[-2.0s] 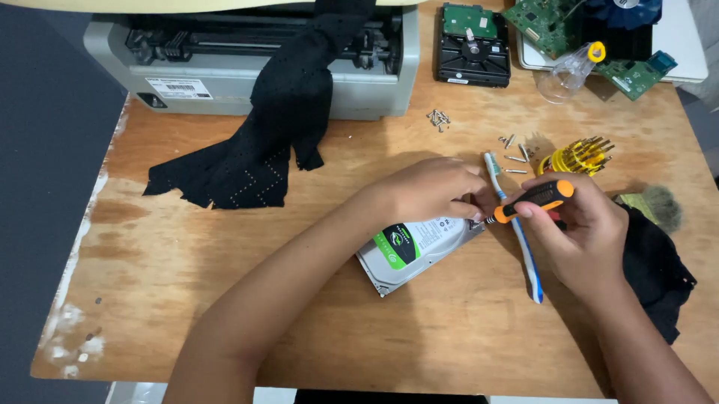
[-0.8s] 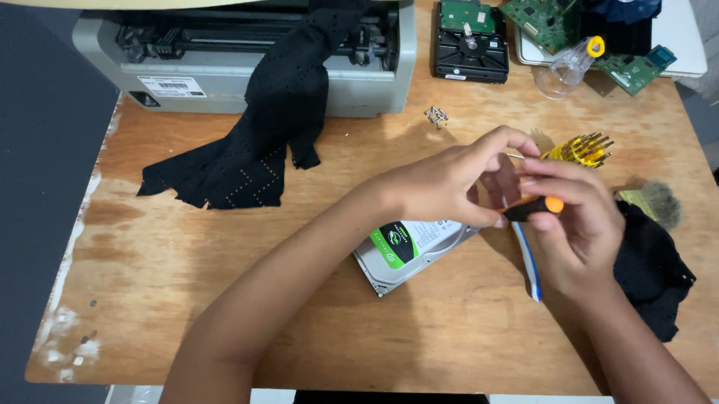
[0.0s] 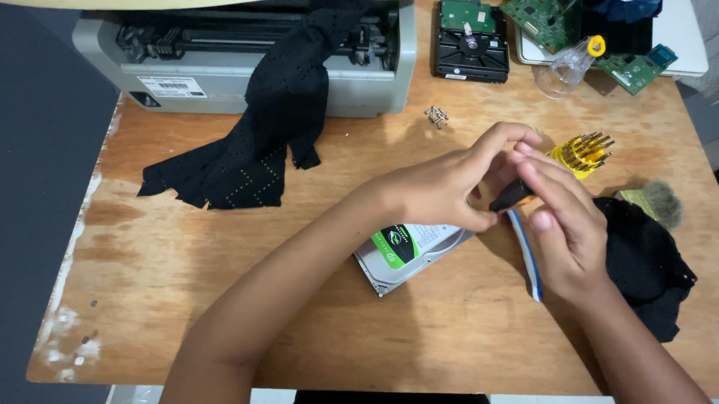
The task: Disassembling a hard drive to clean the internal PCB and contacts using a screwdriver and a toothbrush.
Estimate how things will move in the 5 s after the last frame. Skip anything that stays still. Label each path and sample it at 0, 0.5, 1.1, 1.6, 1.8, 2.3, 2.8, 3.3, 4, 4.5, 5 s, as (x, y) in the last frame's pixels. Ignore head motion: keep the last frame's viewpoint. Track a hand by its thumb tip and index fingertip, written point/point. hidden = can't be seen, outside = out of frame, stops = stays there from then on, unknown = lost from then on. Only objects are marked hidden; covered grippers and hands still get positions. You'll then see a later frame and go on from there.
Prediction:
orange and black screwdriver: (511, 198) (507, 204) (513, 202) (502, 202) (507, 205) (503, 209) (504, 212) (505, 212) (673, 183) outside outside
left hand: (497, 221)/(537, 142) (493, 232)/(528, 159) (498, 226)/(526, 131) (487, 230)/(523, 142) (492, 236)/(524, 149) (491, 242)/(525, 147) (483, 237)/(520, 140) (447, 230)/(480, 191) (455, 215)/(478, 186) (482, 118)/(505, 128) (491, 127)/(509, 123)
right hand: (539, 214)/(522, 169) (530, 213)/(532, 176) (538, 202)/(525, 174) (521, 210)/(517, 178) (521, 221)/(524, 187) (504, 226)/(517, 191) (513, 232)/(517, 189) (510, 234)/(520, 193) (633, 182)/outside outside outside

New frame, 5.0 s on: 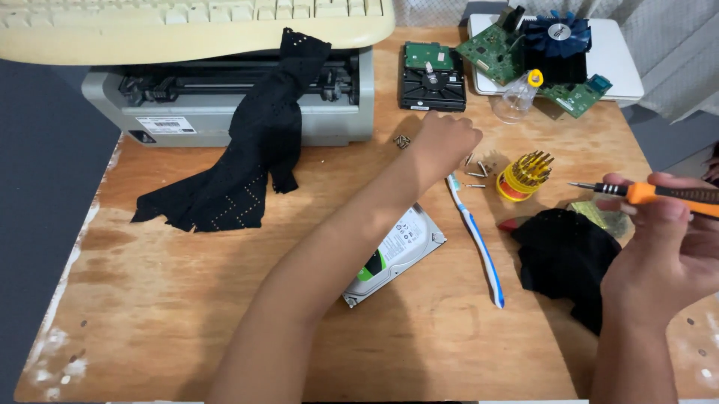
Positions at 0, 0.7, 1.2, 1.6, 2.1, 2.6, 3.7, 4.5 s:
orange and black screwdriver: (654, 195) (626, 199) (618, 211) (620, 211) (627, 217) (561, 194) (424, 156) (422, 161)
silver hard drive with green label: (390, 250) (380, 245) (381, 249) (377, 246) (377, 246) (375, 246) (372, 244) (370, 243)
left hand: (451, 149)/(467, 145) (391, 177)/(394, 186) (392, 176)/(394, 185) (380, 186)/(387, 186) (375, 188)/(388, 189) (380, 184)/(391, 186) (380, 180)/(389, 183) (380, 181)/(391, 180)
right hand: (673, 194)/(658, 188) (640, 197)/(635, 183) (635, 209)/(619, 201) (634, 217)/(619, 211) (640, 214)/(623, 206) (560, 190)/(562, 185) (411, 166)/(440, 136) (412, 173)/(441, 142)

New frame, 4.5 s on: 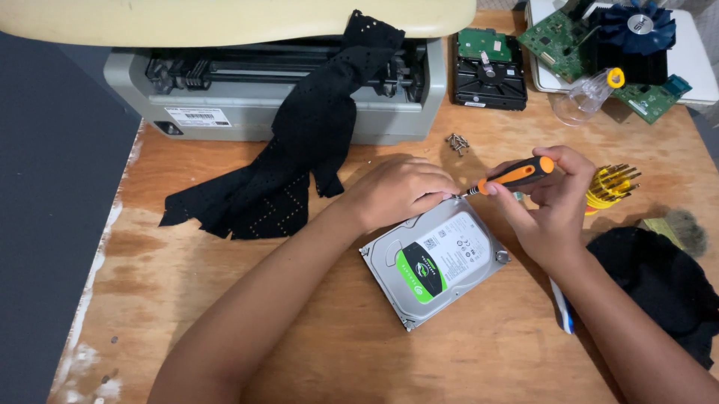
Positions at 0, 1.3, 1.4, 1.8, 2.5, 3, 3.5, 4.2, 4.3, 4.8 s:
orange and black screwdriver: (509, 177) (501, 170) (500, 168) (490, 163) (479, 163) (477, 158) (481, 163) (488, 158) (481, 166) (483, 163)
left hand: (447, 193)/(458, 192) (451, 193)/(460, 189) (465, 189)/(463, 187) (478, 190)/(480, 171) (477, 191)/(471, 143) (471, 187)/(467, 131) (484, 190)/(469, 125) (477, 184)/(465, 114) (478, 187)/(469, 116) (478, 189)/(463, 121)
right hand: (491, 189)/(539, 158) (500, 179)/(539, 154) (493, 175)/(536, 153) (511, 165)/(512, 141) (486, 163)/(470, 139) (504, 159)/(477, 131) (495, 165)/(493, 146) (500, 167)/(470, 129) (497, 165)/(473, 150) (485, 166)/(499, 146)

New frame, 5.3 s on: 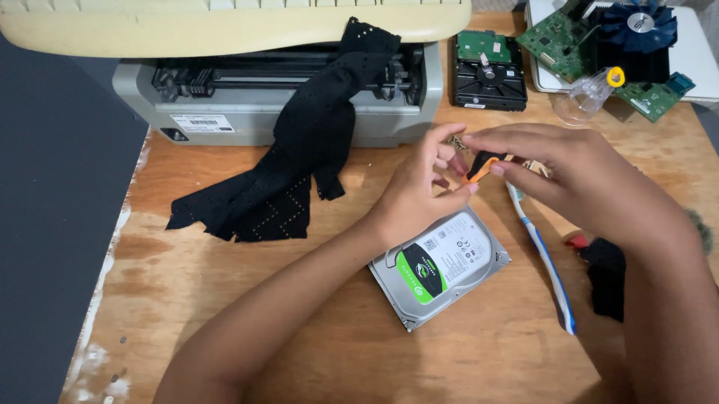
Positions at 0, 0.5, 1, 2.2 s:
orange and black screwdriver: (482, 167) (482, 161) (478, 163) (532, 129)
left hand: (476, 190)/(463, 127) (477, 190)/(480, 160) (472, 200)/(475, 157) (487, 199)/(467, 132)
right hand: (499, 175)/(466, 141) (470, 162)/(482, 151) (480, 175)/(473, 148) (506, 144)/(533, 122)

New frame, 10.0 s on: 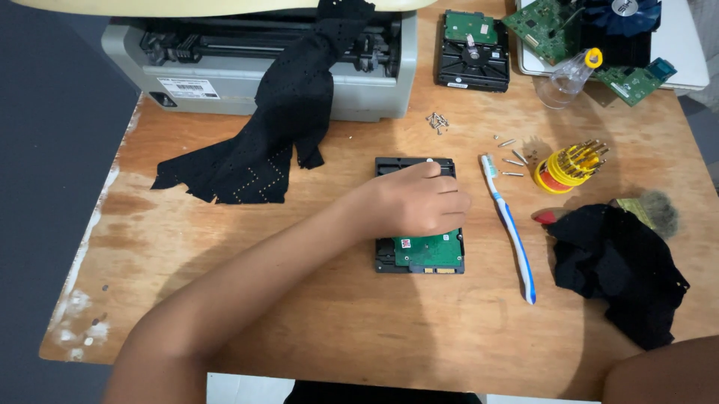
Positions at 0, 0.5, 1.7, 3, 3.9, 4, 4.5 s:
orange and black screwdriver: hidden (710, 178) (508, 202) (504, 198) stops
left hand: (467, 215)/(451, 214) (457, 217)/(448, 216) (450, 208)/(447, 218) (450, 207)/(451, 218) (476, 223)/(467, 204) (474, 222)/(468, 207) (465, 220)/(469, 207)

